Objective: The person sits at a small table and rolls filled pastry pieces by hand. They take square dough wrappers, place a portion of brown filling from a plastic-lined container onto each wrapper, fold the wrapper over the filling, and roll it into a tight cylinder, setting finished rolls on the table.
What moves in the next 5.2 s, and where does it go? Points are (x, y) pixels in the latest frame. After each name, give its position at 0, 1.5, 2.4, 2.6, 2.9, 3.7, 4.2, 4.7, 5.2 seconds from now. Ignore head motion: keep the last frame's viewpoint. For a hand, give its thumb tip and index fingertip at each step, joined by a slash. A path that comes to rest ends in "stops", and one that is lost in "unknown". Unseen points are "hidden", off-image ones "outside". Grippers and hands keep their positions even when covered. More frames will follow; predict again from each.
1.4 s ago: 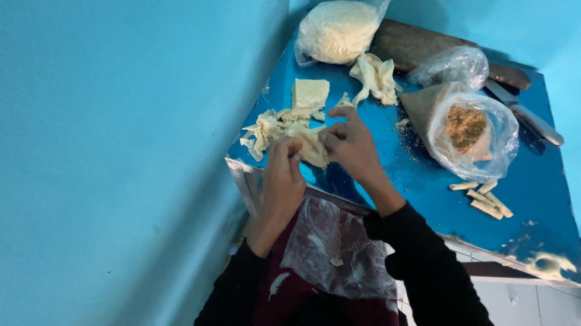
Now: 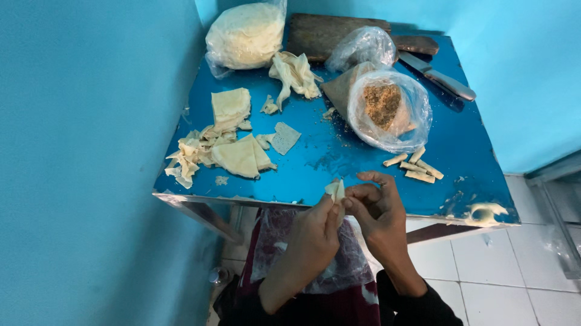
pale dough wrapper: (336, 191) (333, 212) (340, 183) (358, 198) (350, 117) (356, 155) (347, 193) (346, 194) (331, 192)
left hand: (338, 207)/(338, 203) (311, 204)/(315, 208) (342, 187)/(336, 171) (346, 189)/(346, 187) (341, 125)/(346, 123) (340, 162)/(351, 157) (323, 203)/(330, 198) (321, 212)/(328, 202) (314, 207)/(317, 196)
right hand: (349, 200)/(362, 176) (350, 216)/(353, 189) (345, 186)/(347, 147) (366, 187)/(357, 159) (359, 128)/(358, 108) (368, 154)/(365, 120) (493, 241)/(473, 203) (382, 207)/(349, 182) (359, 219)/(333, 171)

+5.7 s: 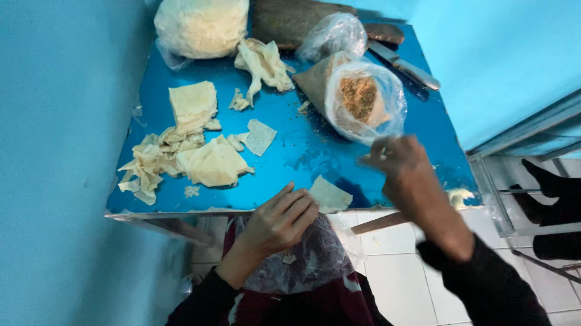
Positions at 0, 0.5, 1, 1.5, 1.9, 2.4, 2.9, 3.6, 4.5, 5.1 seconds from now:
left hand: (309, 212)/(314, 202) (308, 211)/(314, 201) (315, 212)/(314, 204) (320, 214)/(320, 211) (319, 215)/(320, 212) (321, 218)/(324, 212) (324, 220)/(328, 207) (323, 217)/(329, 206) (331, 201)/(328, 202) (325, 200)/(327, 192)
right hand: (389, 168)/(360, 161) (352, 96)/(350, 73) (321, 200)/(323, 186) (359, 208)/(356, 182) (357, 209)/(353, 180) (358, 211)/(348, 183) (361, 211)/(350, 184) (347, 204)/(342, 181) (346, 204)/(348, 183) (343, 198)/(344, 171)

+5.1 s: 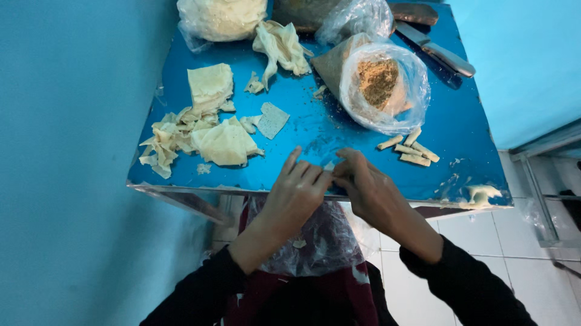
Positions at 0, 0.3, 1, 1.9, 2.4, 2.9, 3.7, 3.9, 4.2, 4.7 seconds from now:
pale dough wrapper: (330, 169) (332, 178) (357, 153) (406, 138) stops
torn pale dough wrapper: hidden hidden hidden (225, 136) (244, 146) (290, 159) (334, 161) (324, 157) (325, 156) (319, 163)
left hand: (322, 183)/(324, 175) (319, 190)/(319, 187) (288, 174)/(275, 142) (214, 153)/(208, 129) (247, 153)/(234, 142) (285, 147)/(291, 142) (332, 158)/(333, 156) (321, 153)/(321, 150) (323, 159)/(324, 158) (320, 164)/(321, 156)
right hand: (340, 182)/(340, 154) (347, 186)/(347, 160) (367, 157)/(356, 143) (235, 127)/(232, 96) (260, 138)/(252, 100) (304, 147)/(305, 109) (348, 142)/(352, 110) (350, 162)/(370, 131) (342, 167)/(365, 138) (346, 168)/(360, 146)

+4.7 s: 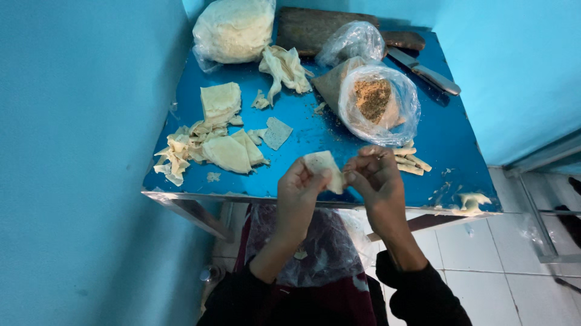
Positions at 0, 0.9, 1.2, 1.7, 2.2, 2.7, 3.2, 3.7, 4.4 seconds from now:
torn pale dough wrapper: (325, 170) (315, 175) (304, 174) (303, 171) (309, 173) (317, 177) (324, 179) (326, 178) (327, 184)
left hand: (325, 171)/(326, 165) (317, 177)/(319, 171) (301, 172)/(306, 172) (317, 180)/(309, 166) (322, 181)/(311, 172) (326, 182)/(317, 172) (330, 183)/(325, 172) (329, 181)/(328, 176) (333, 185)/(322, 172)
right hand: (349, 175)/(361, 154) (343, 167)/(355, 150) (347, 162)/(354, 146) (329, 177)/(340, 157) (333, 182)/(344, 163) (342, 180)/(354, 158) (347, 183)/(357, 162) stops

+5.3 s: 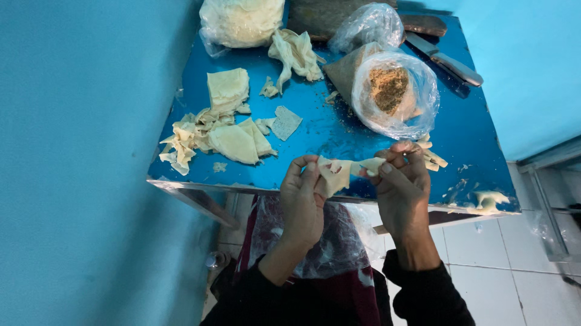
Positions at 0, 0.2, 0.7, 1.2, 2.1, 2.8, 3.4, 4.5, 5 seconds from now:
torn pale dough wrapper: (336, 175) (338, 177) (307, 163) (268, 160) (283, 151) (274, 152) (360, 170) (276, 94) (268, 107)
left hand: (310, 163)/(315, 159) (331, 171)/(325, 158) (293, 153)/(292, 145) (250, 150)/(250, 135) (275, 150)/(263, 128) (254, 142)/(253, 126) (347, 159)/(349, 141) (264, 102)/(255, 77) (230, 114)/(233, 109)
right hand: (386, 168)/(397, 149) (355, 170)/(368, 149) (337, 144)/(333, 126) (282, 96)/(279, 77) (313, 139)/(310, 113) (293, 151)/(287, 119) (379, 182)/(386, 142) (306, 85)/(305, 53) (279, 99)/(274, 69)

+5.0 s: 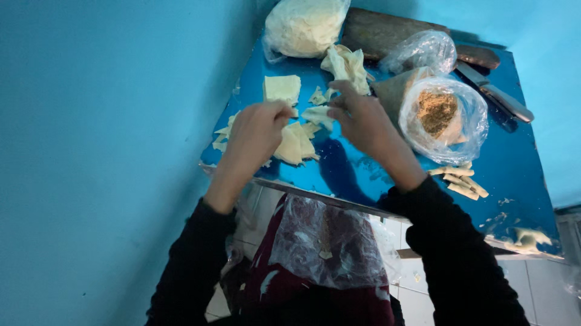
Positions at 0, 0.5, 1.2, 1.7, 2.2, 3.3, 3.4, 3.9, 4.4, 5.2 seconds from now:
torn pale dough wrapper: (318, 116) (328, 110) stops
pale dough wrapper: hidden (288, 141) (292, 134) (347, 164) (372, 188) (398, 192) (401, 192) (404, 183) (411, 146) (416, 165)
left hand: (285, 118)/(288, 113) (270, 139)/(266, 126) (278, 133)/(275, 129) (347, 170)/(343, 155) (361, 179)/(359, 173) (385, 205)/(384, 192) (386, 205)/(384, 196) (403, 176)/(397, 176) (403, 146)/(400, 141) (410, 182)/(406, 160)
right hand: (332, 110)/(333, 82) (299, 132)/(295, 103) (303, 126)/(307, 100) (362, 172)/(375, 142) (404, 185)/(412, 163) (560, 273)/(536, 241) (550, 272)/(525, 238) (415, 204)/(434, 164) (423, 152)/(440, 117) (429, 156)/(446, 124)

